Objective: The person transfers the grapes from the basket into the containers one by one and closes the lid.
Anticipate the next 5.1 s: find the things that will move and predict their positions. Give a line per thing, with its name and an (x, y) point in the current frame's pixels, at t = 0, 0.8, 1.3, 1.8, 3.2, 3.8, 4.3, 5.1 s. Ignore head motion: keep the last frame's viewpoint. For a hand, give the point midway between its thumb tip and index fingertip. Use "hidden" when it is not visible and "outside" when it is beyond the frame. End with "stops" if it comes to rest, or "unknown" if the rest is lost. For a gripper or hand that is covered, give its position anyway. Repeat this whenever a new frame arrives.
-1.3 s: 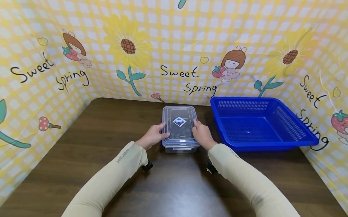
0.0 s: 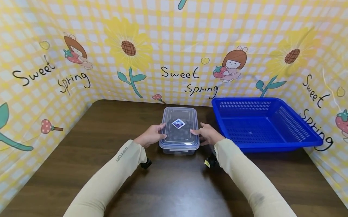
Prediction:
left hand: (161, 129) (161, 129) (161, 129) (161, 129) (156, 123) (157, 125) (162, 127) unknown

